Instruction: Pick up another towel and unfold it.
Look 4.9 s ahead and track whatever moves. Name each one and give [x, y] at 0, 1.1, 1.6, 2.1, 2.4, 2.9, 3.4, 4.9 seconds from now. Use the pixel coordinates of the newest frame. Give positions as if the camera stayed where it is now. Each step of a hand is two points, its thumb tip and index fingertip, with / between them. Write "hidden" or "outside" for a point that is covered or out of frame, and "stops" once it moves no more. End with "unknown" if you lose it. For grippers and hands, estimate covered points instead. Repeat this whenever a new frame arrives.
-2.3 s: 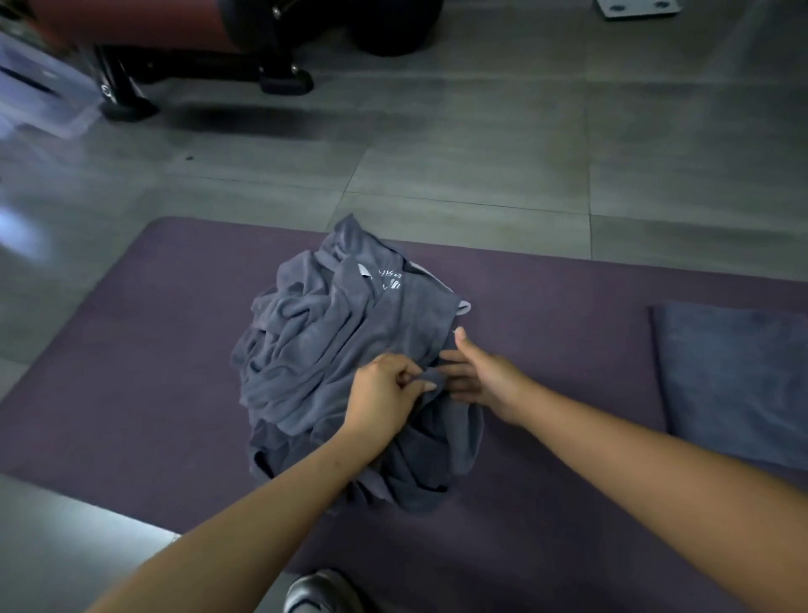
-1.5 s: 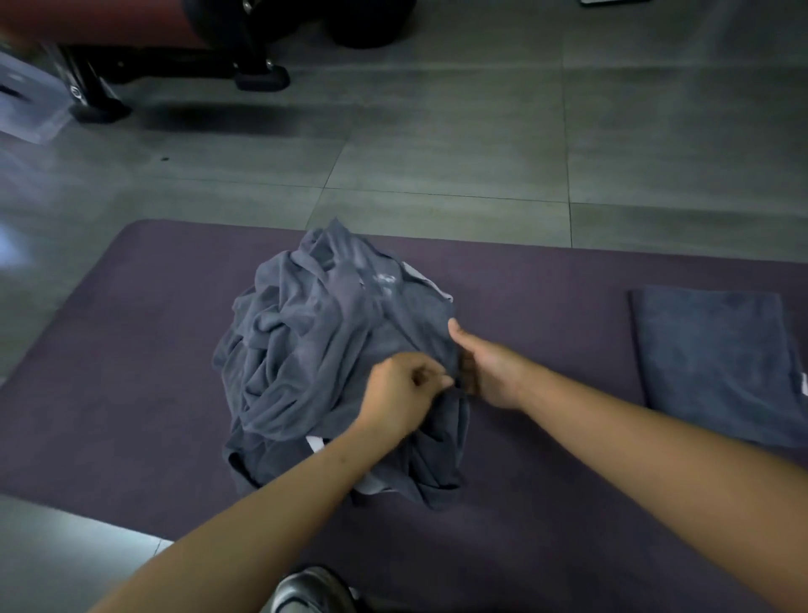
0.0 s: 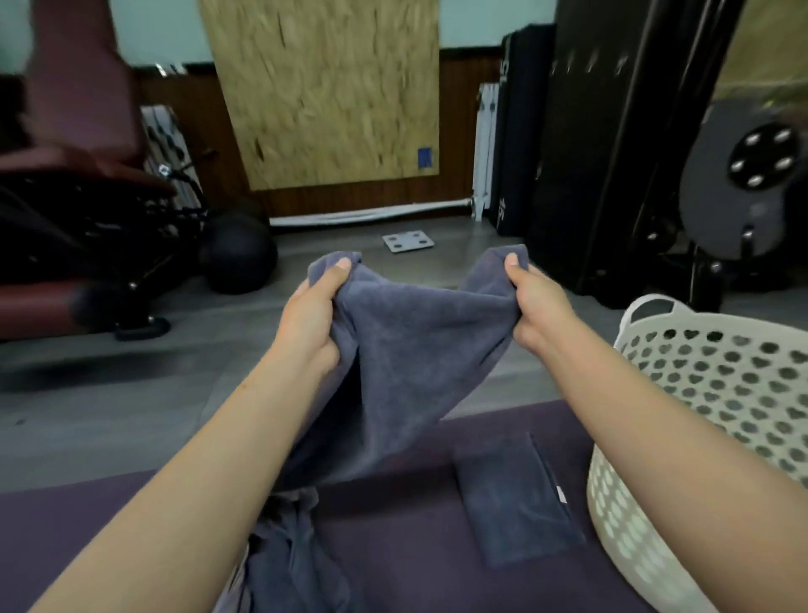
dark gray towel with white logo: [404, 360] [444, 498] [438, 540] [426, 520] [418, 539] [417, 560] [418, 550] [433, 556]
left hand: [350, 259]/[359, 256] [361, 360]/[313, 355] [372, 467]/[372, 470] [329, 428]/[330, 433] [348, 467]/[337, 458] outside/[345, 602] [320, 547]/[333, 567] outside
right hand: [508, 256]/[489, 265] [531, 276]/[518, 288] [490, 408]/[482, 412] [493, 396]/[489, 397] [471, 444]/[475, 435] [483, 607]/[493, 604] [533, 540]/[523, 552] [542, 557]/[555, 568]

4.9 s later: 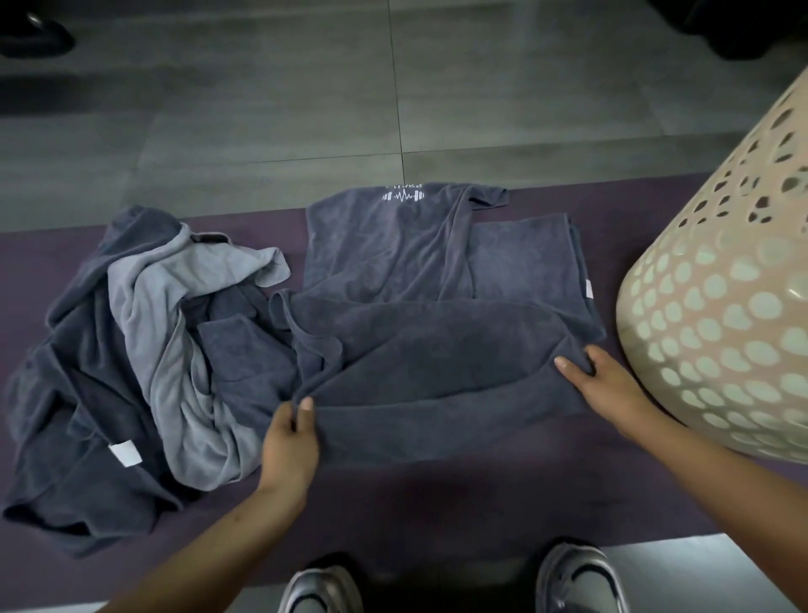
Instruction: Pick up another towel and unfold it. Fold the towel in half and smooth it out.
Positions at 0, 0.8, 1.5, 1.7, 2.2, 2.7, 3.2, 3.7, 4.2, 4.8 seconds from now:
dark gray towel with white logo: [423, 348] [398, 312] [396, 302] [395, 313] [310, 529] hidden [402, 347] [411, 342] [415, 345] [426, 353]
left hand: [306, 395]/[314, 409] [301, 359]/[284, 316] [238, 279]/[245, 312] [212, 240]/[200, 302] unknown
right hand: [554, 358]/[566, 368] [510, 337]/[517, 293] [553, 242]/[550, 270] [544, 210]/[535, 239] unknown

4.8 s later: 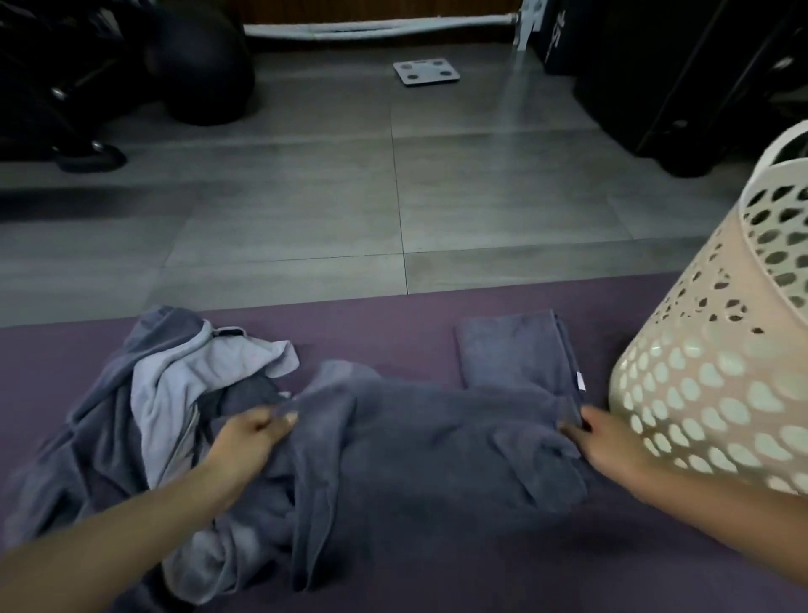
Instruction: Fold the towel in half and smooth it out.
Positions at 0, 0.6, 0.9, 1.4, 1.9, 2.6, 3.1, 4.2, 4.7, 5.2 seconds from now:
dark gray towel with white logo: [429, 455] [451, 531] [446, 504] [453, 509] [451, 505] [440, 499] [450, 442] [461, 375] [493, 157] [444, 486]
left hand: [294, 417]/[291, 440] [318, 492]/[313, 519] [327, 431]/[322, 458] [367, 422]/[360, 435] [353, 429]/[344, 437] [332, 420]/[332, 413] [256, 338]/[255, 325] [152, 135]/[144, 128] [164, 69]/[181, 77] [232, 504]/[243, 506]
right hand: [557, 421]/[571, 438] [557, 481]/[571, 503] [552, 433]/[547, 440] [506, 422]/[504, 428] [526, 421]/[528, 420] [524, 413]/[529, 414] [638, 328]/[641, 340] [770, 105]/[746, 136] outside [646, 483]/[646, 512]

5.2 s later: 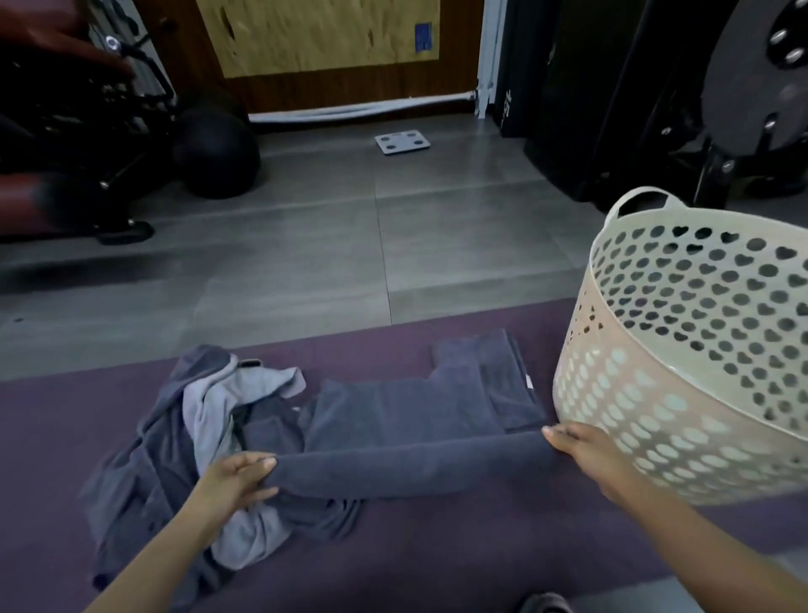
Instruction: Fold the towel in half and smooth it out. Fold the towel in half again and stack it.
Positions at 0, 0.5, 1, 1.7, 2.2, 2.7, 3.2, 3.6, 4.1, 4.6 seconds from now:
dark gray towel with white logo: [410, 442] [405, 418] [408, 422] [409, 421] [401, 394] [396, 425] [419, 384] [429, 473] [428, 490] [478, 472]
left hand: [272, 462]/[278, 465] [305, 385]/[305, 392] [336, 385]/[335, 395] [342, 380]/[344, 386] [309, 364]/[306, 374] [272, 400]/[279, 415] [290, 380]/[307, 379] [325, 510]/[320, 526] [348, 499]/[329, 501] [479, 466]/[453, 427]
right hand: [543, 432]/[545, 451] [491, 364]/[493, 375] [469, 370]/[473, 376] [469, 362]/[481, 366] [491, 353]/[495, 359] [511, 365]/[516, 378] [540, 358]/[533, 361] [544, 508]/[544, 507] [495, 492]/[486, 481] [512, 445]/[492, 462]

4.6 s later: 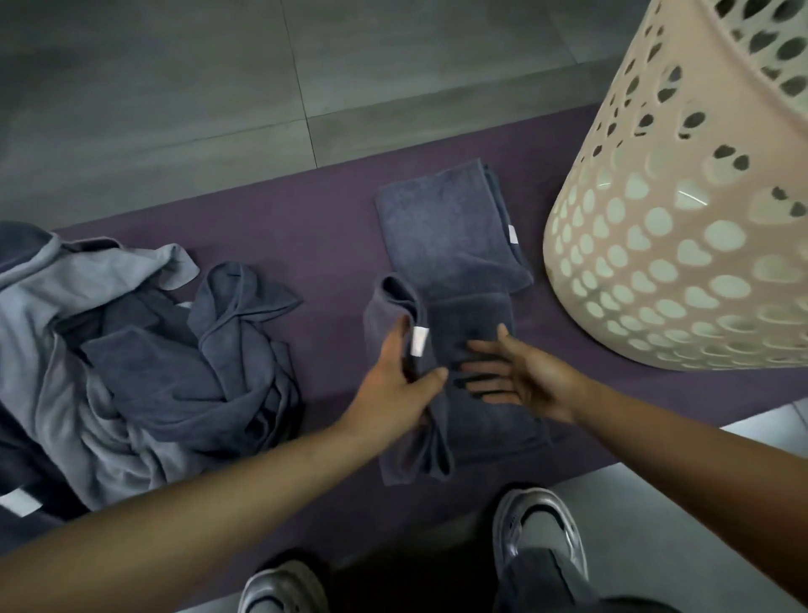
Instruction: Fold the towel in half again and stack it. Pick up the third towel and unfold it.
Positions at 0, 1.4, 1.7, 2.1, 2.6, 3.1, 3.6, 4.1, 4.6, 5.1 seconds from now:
dark gray towel with white logo: [448, 379] [456, 376] [456, 382] [447, 345] [447, 230] stops
dark gray towel: [202, 373] [202, 373] [202, 373] [202, 373] [202, 373] [202, 373] [202, 373] [188, 362] [259, 347] [305, 367]
left hand: [449, 365]/[410, 310] [451, 416]/[432, 361] [414, 389]/[381, 360] [398, 330]/[392, 323] [415, 232]/[372, 217] [451, 276]/[435, 240] [381, 291]/[373, 256] [243, 400]/[227, 359] [374, 376]/[369, 337] [387, 312]/[382, 327]
right hand: [496, 326]/[465, 348] [477, 392]/[488, 362] [499, 386]/[529, 340] [498, 329]/[513, 320] [486, 225]/[504, 186] [472, 248]/[476, 208] [429, 273]/[427, 247] [358, 371]/[350, 348] [367, 324]/[356, 336] [413, 318]/[410, 327]

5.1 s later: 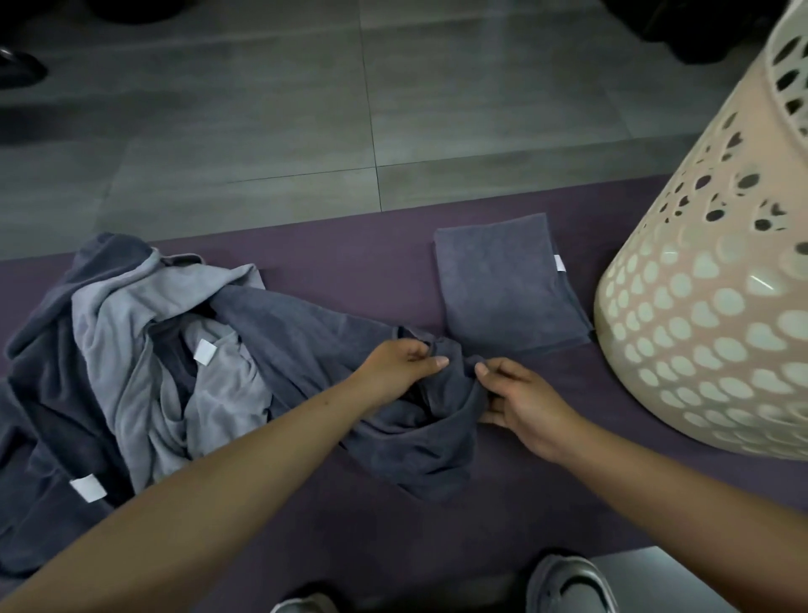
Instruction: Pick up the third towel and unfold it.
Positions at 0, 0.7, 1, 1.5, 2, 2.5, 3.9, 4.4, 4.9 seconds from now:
dark gray towel: [372, 398] [385, 402] [395, 411] [387, 377] [367, 360] [350, 378] outside hidden outside
left hand: [446, 355]/[438, 368] [397, 313]/[394, 338] [439, 354]/[443, 322] [371, 245]/[373, 277] [248, 267]/[266, 277] [206, 294]/[222, 295] outside unknown
right hand: [471, 364]/[467, 372] [458, 365]/[470, 365] [457, 327]/[465, 331] [426, 366]/[422, 348] [465, 345]/[487, 359] [467, 395]/[477, 393] outside unknown

